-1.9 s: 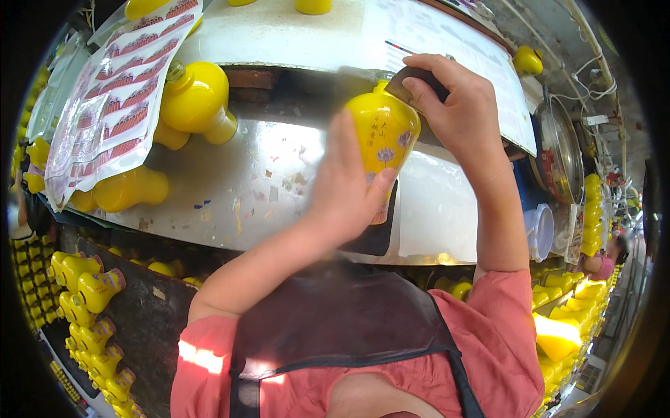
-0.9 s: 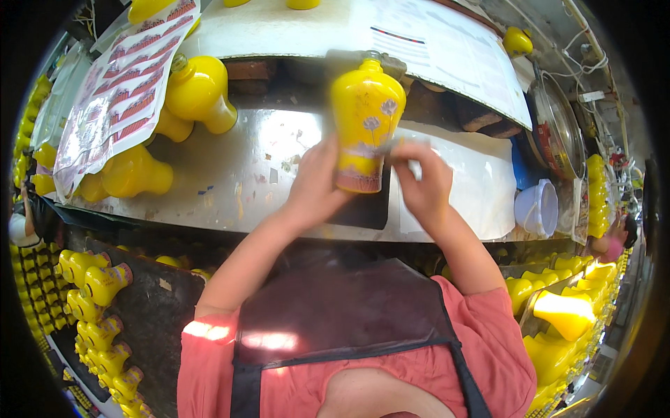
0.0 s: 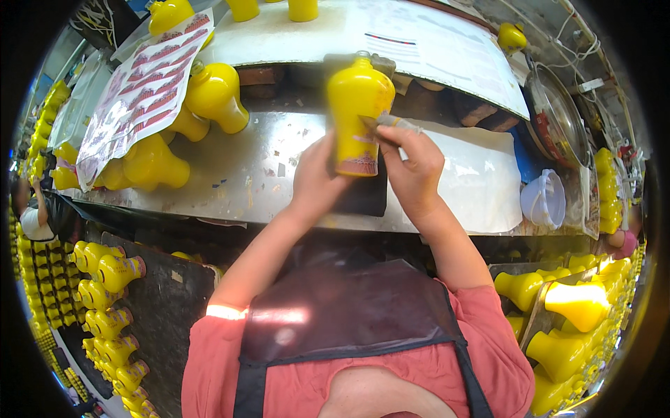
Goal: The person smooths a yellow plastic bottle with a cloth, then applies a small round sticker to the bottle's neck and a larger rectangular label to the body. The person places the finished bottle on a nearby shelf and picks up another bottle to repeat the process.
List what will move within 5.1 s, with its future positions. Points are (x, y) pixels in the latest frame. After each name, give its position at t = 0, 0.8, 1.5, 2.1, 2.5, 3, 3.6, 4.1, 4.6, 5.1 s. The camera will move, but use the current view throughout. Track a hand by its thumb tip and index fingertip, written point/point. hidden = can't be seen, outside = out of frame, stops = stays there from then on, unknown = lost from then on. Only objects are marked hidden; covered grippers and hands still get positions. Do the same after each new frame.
yellow bottle with flower decals: (359, 113) (362, 114) (359, 115) (364, 120) (365, 121) (365, 120) (369, 109) (363, 113) (361, 118) (370, 123)
dark brown scraper: (373, 125) (364, 159) (394, 89) (396, 69) (421, 91) (426, 120) (430, 95) (452, 116) (408, 116) (428, 139)
thin patterned decal strip: (390, 39) (390, 39) (390, 39) (390, 39) (392, 44) (400, 56) (402, 62) (387, 77) (365, 77) (381, 90)
left hand: (360, 172)/(341, 123) (367, 178)/(327, 121) (376, 118)/(344, 87) (356, 83)/(351, 76) (341, 80)/(349, 80) (342, 82)/(348, 81) (352, 86)/(357, 77) (368, 69)/(370, 79) (350, 71)/(344, 78) (362, 83)/(356, 83)
right hand: (374, 154)/(373, 143) (386, 163)/(381, 155) (400, 84)/(402, 70) (402, 63)/(398, 53) (416, 56)/(418, 49) (419, 81)/(422, 73) (413, 66)/(412, 69) (402, 74)/(403, 76) (382, 76)/(389, 86) (402, 92)/(407, 98)

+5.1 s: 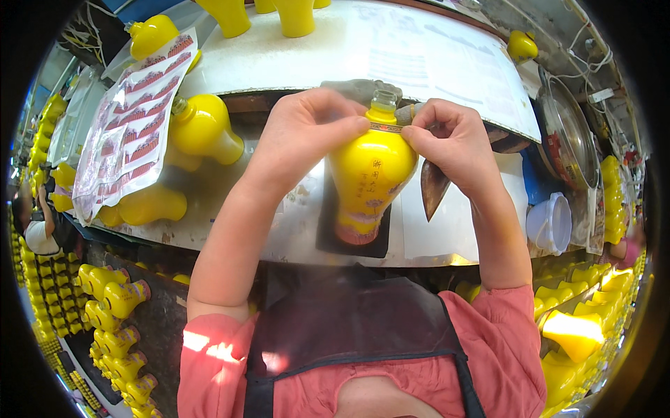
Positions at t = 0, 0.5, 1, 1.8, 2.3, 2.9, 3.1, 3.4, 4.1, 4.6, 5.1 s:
yellow bottle with flower decals: (371, 169) (372, 180) (373, 193) (369, 201) (368, 200) (370, 198) (371, 197) (372, 197) (370, 201) stops
dark brown scraper: (433, 186) (436, 199) (443, 211) (434, 226) (434, 225) (437, 232) (438, 234) (439, 232) (436, 236) (427, 239) (424, 237)
thin patterned decal strip: (384, 127) (385, 140) (388, 155) (380, 164) (378, 165) (382, 168) (384, 169) (383, 168) (386, 171) (377, 169) (374, 169)
left hand: (362, 123)/(355, 122) (367, 137)/(357, 134) (370, 154)/(359, 148) (367, 167)/(357, 159) (360, 167)/(354, 158) (361, 153)/(356, 147) (364, 146)/(362, 137) (348, 157)/(351, 146) (356, 161)/(376, 147) (382, 158)/(383, 120) (367, 177)/(369, 121)
right hand: (407, 132)/(413, 137) (411, 143)/(414, 147) (414, 155)/(416, 157) (394, 172)/(391, 149) (393, 173)/(390, 145) (394, 177)/(393, 153) (397, 181)/(397, 155) (398, 181)/(395, 150) (396, 181)/(397, 154) (398, 175)/(400, 161) (391, 177)/(390, 162)

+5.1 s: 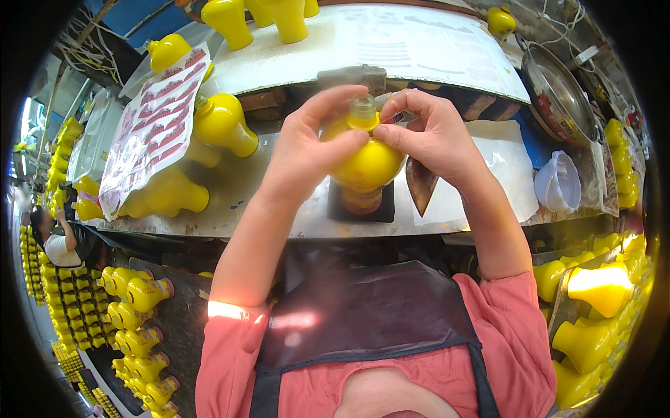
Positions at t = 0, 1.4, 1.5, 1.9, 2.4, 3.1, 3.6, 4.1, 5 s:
yellow bottle with flower decals: (363, 157) (359, 168) (357, 168) (352, 154) (350, 144) stops
dark brown scraper: (421, 183) (417, 194) (415, 193) (407, 166) (402, 150) (404, 150) (402, 153) (401, 155) (406, 161)
thin patterned decal strip: (368, 133) (361, 146) (358, 146) (354, 127) (346, 116) (348, 117) (347, 119) (348, 120) (352, 115)
left hand: (361, 135)/(357, 92) (353, 137)/(346, 123) (347, 132)/(339, 120) (338, 110)/(335, 101) (335, 116)/(339, 88) (337, 121)/(338, 90) (336, 122)/(337, 92) (338, 122)/(337, 92) (341, 118)/(339, 90)
right hand: (380, 130)/(380, 123) (390, 134)/(380, 125) (387, 132)/(378, 123) (369, 116)/(365, 105) (361, 105)/(363, 99) (362, 103)/(362, 99) (360, 105)/(362, 99) (362, 106)/(362, 101) (364, 111)/(368, 101)

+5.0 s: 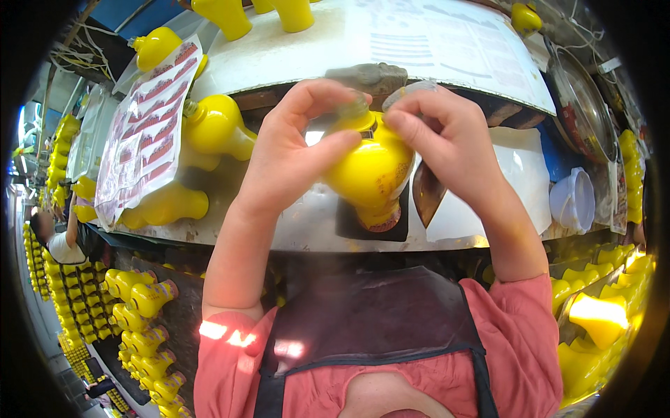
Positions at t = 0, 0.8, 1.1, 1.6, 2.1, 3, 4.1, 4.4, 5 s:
dark brown scraper: (427, 192) (423, 203) (427, 229) (409, 243) (425, 222) (437, 174) (439, 180) stops
thin patterned decal strip: (367, 133) (373, 136) (368, 131) (371, 125) (374, 119) (367, 123) (369, 130) (369, 133) (375, 128)
left hand: (354, 137)/(352, 101) (360, 143)/(355, 104) (354, 136)/(344, 102) (358, 126)/(339, 102) (366, 93)/(366, 89) (358, 122)/(362, 81) (347, 119)/(359, 96) (353, 127)/(365, 107) (357, 124)/(370, 107)
right hand: (382, 129)/(387, 115) (386, 135)/(390, 117) (378, 199)/(379, 109) (359, 204)/(381, 115) (394, 155)/(399, 115) (380, 115)/(387, 104) (382, 124)/(390, 115) (379, 128)/(387, 114) (389, 119)/(388, 109)

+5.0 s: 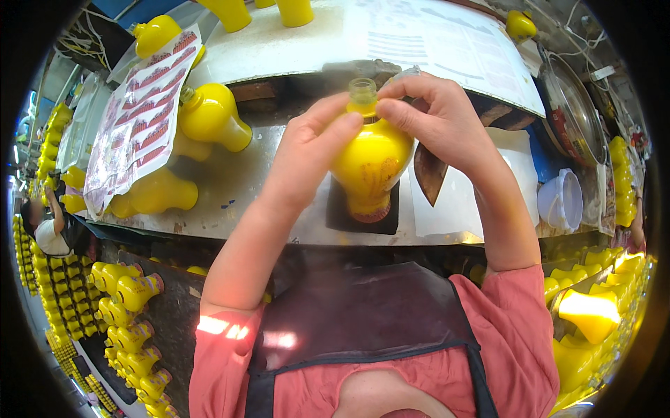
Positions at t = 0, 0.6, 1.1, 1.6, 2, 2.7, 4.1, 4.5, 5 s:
yellow bottle with flower decals: (370, 155) (369, 155) (368, 162) (370, 167) (369, 170) (359, 160) (360, 170) stops
dark brown scraper: (429, 173) (426, 194) (425, 212) (424, 227) (429, 228) (421, 203) (421, 224) (424, 233) (424, 217)
thin patterned decal strip: (370, 119) (369, 121) (375, 136) (380, 146) (385, 156) (358, 136) (364, 146) (368, 157) (365, 151)
left hand: (353, 115)/(365, 100) (348, 112)/(361, 94) (378, 114)/(367, 98) (385, 130)/(374, 104) (387, 141)/(377, 124) (350, 125)/(355, 88) (366, 126)/(361, 113) (366, 141)/(360, 130) (359, 140)/(349, 129)
right hand: (385, 110)/(384, 102) (405, 129)/(396, 109) (404, 145)/(396, 134) (407, 163)/(401, 151) (408, 172)/(403, 159) (379, 130)/(368, 110) (399, 156)/(385, 141) (398, 166)/(386, 156) (400, 145)/(385, 131)

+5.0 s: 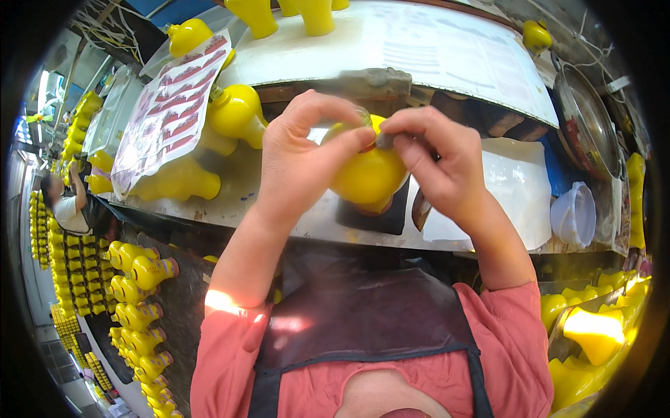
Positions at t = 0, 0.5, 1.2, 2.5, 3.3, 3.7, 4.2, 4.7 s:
yellow bottle with flower decals: (368, 169) (385, 174) (212, 271) (156, 306) stops
dark brown scraper: (421, 211) (469, 168) (417, 186) (375, 223) (420, 226) (387, 218) hidden hidden
plain yellow bottle: (238, 113) (238, 113) (238, 113) (245, 109) (351, 128) (365, 128) (374, 129) (374, 128)
white backing paper sheet: (497, 193) (497, 193) (497, 193) (497, 193) (497, 193) (497, 193) (482, 193) (490, 193)
left hand: (364, 138)/(354, 127) (382, 145)/(372, 134) (172, 283)/(170, 284) (258, 137)/(221, 120) (330, 81)/(321, 78) (365, 128)/(339, 84) (383, 157)/(346, 111) (380, 155)/(357, 118)
right hand: (400, 143)/(386, 130) (401, 102)/(384, 101) (363, 116)/(358, 123) (327, 191)/(327, 204) (389, 174)/(400, 127) (377, 161)/(388, 141) (425, 245)/(436, 233) (452, 228)/(457, 227)

